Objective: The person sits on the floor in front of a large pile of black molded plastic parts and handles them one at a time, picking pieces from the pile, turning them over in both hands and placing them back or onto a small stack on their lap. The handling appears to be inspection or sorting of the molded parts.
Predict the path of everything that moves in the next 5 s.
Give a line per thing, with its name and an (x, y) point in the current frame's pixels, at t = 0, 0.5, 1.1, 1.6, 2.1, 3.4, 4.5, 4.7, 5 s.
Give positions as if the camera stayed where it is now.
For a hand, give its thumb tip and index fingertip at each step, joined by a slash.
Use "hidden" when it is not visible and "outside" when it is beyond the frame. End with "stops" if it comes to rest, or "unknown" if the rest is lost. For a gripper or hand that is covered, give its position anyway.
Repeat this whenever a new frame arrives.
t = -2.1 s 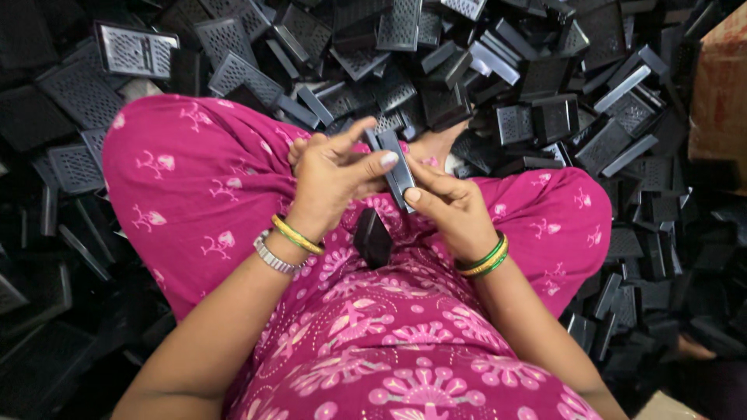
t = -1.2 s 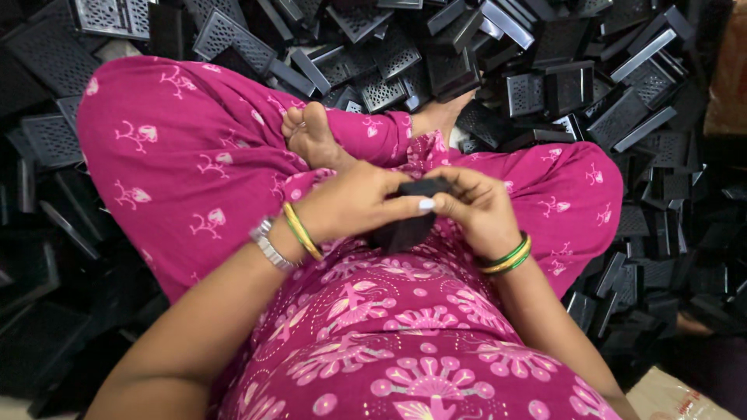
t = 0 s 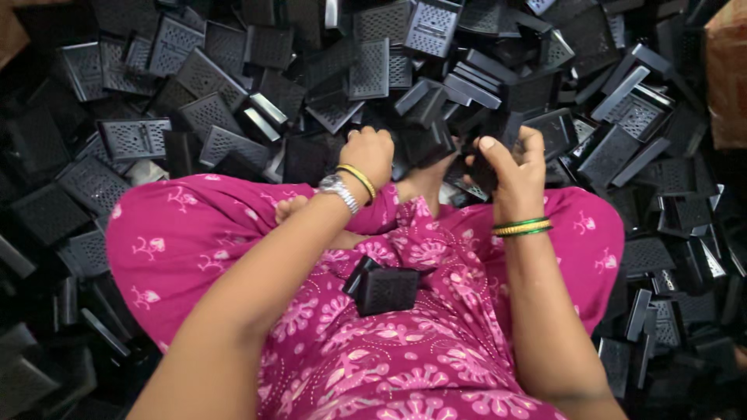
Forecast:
black plastic case shell: (484, 169) (433, 142) (418, 184) (409, 233) (427, 266) (407, 288) stops
flat black plastic cover: hidden (412, 183) (388, 196) (398, 227) hidden hidden hidden hidden hidden
perforated black plastic cover: hidden hidden hidden hidden hidden (277, 100) (370, 204) (377, 212) (387, 227)
black plastic case shell: hidden hidden hidden hidden hidden hidden (405, 211) (405, 223) (399, 229)
left hand: (380, 152)/(378, 142) (385, 173)/(384, 163) (382, 193)/(374, 159) (400, 237)/(392, 183) (429, 261)/(439, 219) (269, 119)/(280, 88) (390, 236)/(364, 162) (394, 248)/(373, 172) (403, 264)/(381, 186)
right hand: (486, 143)/(503, 130) (448, 155)/(442, 138) (426, 201)/(420, 172) (420, 246)/(408, 213) (444, 263)/(443, 212) (367, 111)/(401, 88) (400, 236)/(396, 183) (413, 254)/(400, 200) (411, 260)/(399, 209)

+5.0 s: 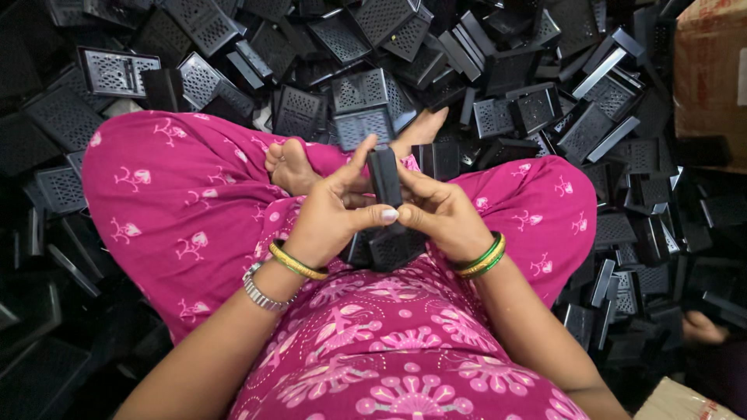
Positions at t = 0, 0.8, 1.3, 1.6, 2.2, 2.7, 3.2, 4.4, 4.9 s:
black plastic case shell: (389, 182) (409, 241) (417, 213) stops
perforated black plastic case: hidden hidden hidden hidden (428, 135) (415, 107) (404, 113) (391, 149) (397, 170)
perforated black plastic panel: (363, 128) (363, 128) (341, 129) hidden hidden hidden hidden hidden hidden
left hand: (391, 214)/(373, 139) (399, 245)/(402, 235) (230, 56)/(222, 59) (292, 84)/(281, 70) (303, 122)/(296, 95) (312, 59)/(310, 60) (282, 37)/(271, 1) (397, 169)/(371, 107) (388, 168)/(376, 120)
right hand: (399, 212)/(389, 165) (416, 240)/(413, 218) (356, 155)/(355, 131) (418, 103)/(432, 103) (444, 136)/(447, 113) (433, 134)/(436, 122) (423, 131)/(415, 100) (401, 185)/(397, 141) (417, 194)/(407, 161)

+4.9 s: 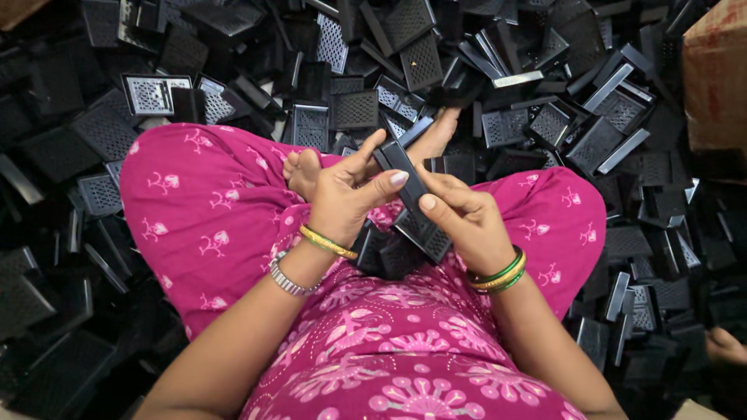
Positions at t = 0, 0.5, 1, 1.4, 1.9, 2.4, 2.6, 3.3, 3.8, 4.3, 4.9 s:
perforated black plastic case: (405, 181) (422, 200) (435, 214) (410, 264) (411, 258) (411, 258) (411, 258) (411, 258) (411, 258) hidden hidden
black plastic case: hidden hidden hidden hidden hidden hidden hidden (412, 161) (417, 190) (427, 261) (424, 271)
perforated black plastic shell: (355, 110) (355, 110) (355, 110) (355, 110) (355, 110) (336, 84) (353, 103) hidden hidden hidden hidden
left hand: (396, 179)/(386, 134) (411, 191)/(405, 157) (399, 207)/(410, 173) (383, 211)/(390, 199) (299, 96)/(288, 80) (304, 61)/(290, 72) (313, 59)/(301, 76) (392, 156)/(390, 120) (405, 188)/(399, 150) (410, 274)/(414, 253) (386, 206)/(386, 210)
right hand: (423, 204)/(414, 173) (421, 226)/(431, 187) (459, 231)/(446, 204) (432, 272)/(411, 241) (372, 134)/(366, 112) (355, 116)/(359, 89) (386, 83)/(407, 18) (425, 181)/(424, 142) (409, 223)/(416, 171) (440, 287)/(427, 235) (441, 284)/(417, 242)

